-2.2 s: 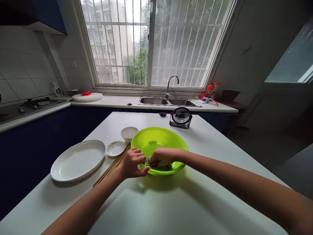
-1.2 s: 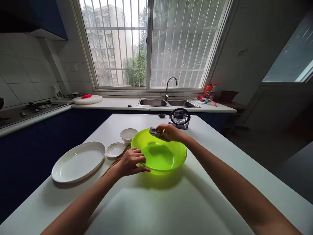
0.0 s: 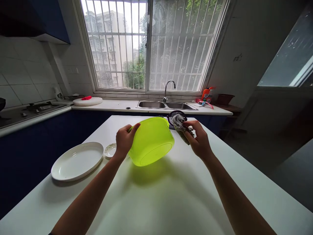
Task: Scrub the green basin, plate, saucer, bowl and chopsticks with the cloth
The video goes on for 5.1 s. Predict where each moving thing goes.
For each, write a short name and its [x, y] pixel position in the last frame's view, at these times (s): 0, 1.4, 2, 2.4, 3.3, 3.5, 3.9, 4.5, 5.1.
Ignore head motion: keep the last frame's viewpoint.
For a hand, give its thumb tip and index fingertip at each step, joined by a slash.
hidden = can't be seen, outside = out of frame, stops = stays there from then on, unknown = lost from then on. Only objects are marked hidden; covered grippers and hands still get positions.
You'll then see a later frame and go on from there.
gray scrubbing cloth: [180, 125] [164, 115] [155, 113] [149, 115] [151, 117] [150, 118] [149, 121] [162, 115] [179, 135]
left hand: [140, 123]/[130, 136] [132, 126]/[135, 117] [134, 127]/[138, 118] [137, 127]/[140, 118] [143, 126]/[144, 119] [144, 124]/[145, 117] [149, 120]/[149, 116] [142, 122]/[143, 119] [130, 128]/[133, 126]
right hand: [184, 130]/[182, 126] [170, 121]/[165, 113] [159, 116]/[152, 109] [155, 118]/[147, 112] [156, 122]/[149, 115] [155, 124]/[148, 117] [155, 128]/[149, 120] [168, 119]/[164, 112] [183, 129]/[182, 128]

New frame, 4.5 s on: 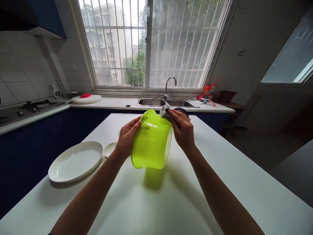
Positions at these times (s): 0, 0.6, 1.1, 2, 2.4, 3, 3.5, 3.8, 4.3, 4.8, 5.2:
green plastic basin: [152, 140] [150, 145] [153, 146] [156, 144] [157, 143] [154, 138] [152, 135] [152, 134] [152, 138] [153, 139] [154, 138]
gray scrubbing cloth: [165, 113] [182, 134] [177, 136] [178, 125] [153, 119] [159, 124] [154, 139] [157, 138] [155, 142] [158, 137] [164, 134]
left hand: [143, 121]/[144, 117] [130, 127]/[134, 124] [132, 130]/[131, 125] [137, 135]/[140, 126] [142, 135]/[142, 126] [140, 135]/[140, 128] [138, 136]/[137, 128] [135, 134]/[130, 127] [143, 149]/[145, 148] [139, 149]/[141, 150] [136, 148]/[138, 148]
right hand: [171, 117]/[167, 110] [187, 128]/[185, 126] [181, 133]/[178, 130] [182, 125]/[179, 120] [157, 122]/[151, 116] [163, 132]/[157, 125] [156, 152]/[154, 139] [164, 150]/[157, 139] [161, 155]/[156, 141] [164, 150]/[160, 137] [171, 142]/[165, 134]

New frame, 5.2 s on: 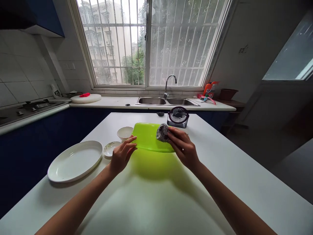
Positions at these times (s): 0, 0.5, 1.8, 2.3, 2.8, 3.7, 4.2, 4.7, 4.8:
gray scrubbing cloth: [163, 133] [157, 141] [159, 140] [156, 144] [169, 131] [171, 130] [161, 142] [160, 142] [157, 144]
left hand: [135, 147]/[137, 147] [133, 146]/[134, 145] [133, 145]/[136, 141] [138, 148]/[142, 147] [137, 150]/[140, 149] [132, 148]/[135, 148] [129, 144]/[131, 144] [133, 144]/[137, 141] [140, 149]/[145, 145]
right hand: [170, 142]/[165, 133] [163, 149]/[156, 142] [162, 149]/[158, 141] [162, 150]/[156, 144] [171, 138]/[169, 129] [173, 137]/[169, 130] [168, 148]/[160, 142] [166, 149]/[159, 144] [164, 151]/[157, 145]

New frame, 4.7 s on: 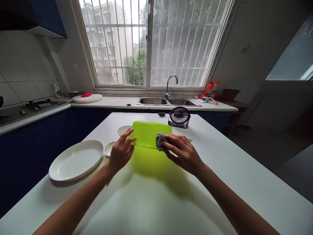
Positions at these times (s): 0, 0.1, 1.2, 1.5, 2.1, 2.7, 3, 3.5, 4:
gray scrubbing cloth: [161, 142] [158, 144] [160, 143] [164, 139] [168, 135] [173, 131] [176, 130] [166, 142] [161, 142]
left hand: [133, 144]/[137, 141] [141, 149]/[146, 145] [135, 146]/[137, 146] [133, 146]/[136, 147] [131, 145]/[133, 145] [128, 144]/[129, 143] [128, 144]/[129, 143] [125, 138]/[126, 137] [133, 142]/[135, 135]
right hand: [167, 149]/[160, 143] [165, 151]/[158, 145] [167, 149]/[161, 145] [171, 145]/[165, 141] [174, 142]/[168, 137] [176, 137]/[172, 132] [178, 134]/[175, 129] [172, 148]/[166, 142] [167, 150]/[160, 145]

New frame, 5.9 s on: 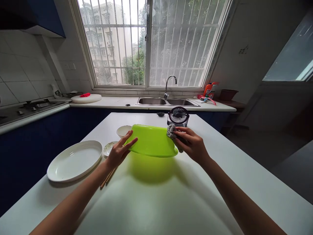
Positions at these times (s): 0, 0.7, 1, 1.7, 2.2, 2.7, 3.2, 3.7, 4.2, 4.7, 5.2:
green plastic basin: [152, 141] [150, 136] [149, 137] [149, 138] [153, 145] [151, 145] [148, 146] [148, 147] [149, 146] [147, 147] [147, 148]
gray scrubbing cloth: [172, 133] [164, 142] [162, 143] [171, 136] [175, 135] [172, 137] [162, 141] [169, 137] [161, 125] [143, 127] [162, 148]
left hand: [130, 146]/[136, 139] [128, 141]/[133, 131] [139, 147]/[146, 136] [132, 146]/[141, 140] [130, 142]/[138, 136] [127, 137]/[133, 131] [124, 137]/[127, 129] [122, 143]/[129, 131] stops
right hand: [175, 139]/[171, 133] [169, 150]/[164, 144] [168, 150]/[161, 145] [174, 140]/[172, 136] [178, 137]/[175, 132] [174, 140]/[171, 135] [166, 147]/[163, 140] [170, 140]/[168, 134] [159, 126]/[158, 121] [144, 131]/[138, 128] [168, 153]/[159, 150]

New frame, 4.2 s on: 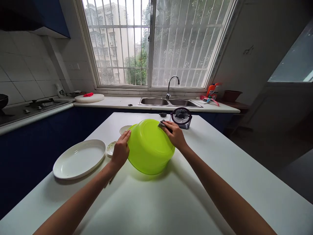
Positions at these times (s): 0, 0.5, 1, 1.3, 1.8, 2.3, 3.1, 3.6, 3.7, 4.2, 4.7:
gray scrubbing cloth: [163, 126] [145, 128] [164, 149] [171, 138] [158, 139] [170, 128] [143, 138] [164, 147] [168, 146] [180, 161] [180, 165]
right hand: [162, 127]/[161, 122] [147, 132]/[141, 129] [170, 154]/[162, 151] [173, 141]/[168, 137] [162, 143]/[155, 140] [169, 128]/[167, 126] [149, 143]/[141, 139] [171, 153]/[165, 148] [174, 151]/[168, 146] [179, 162]/[180, 160] [178, 161]/[178, 161]

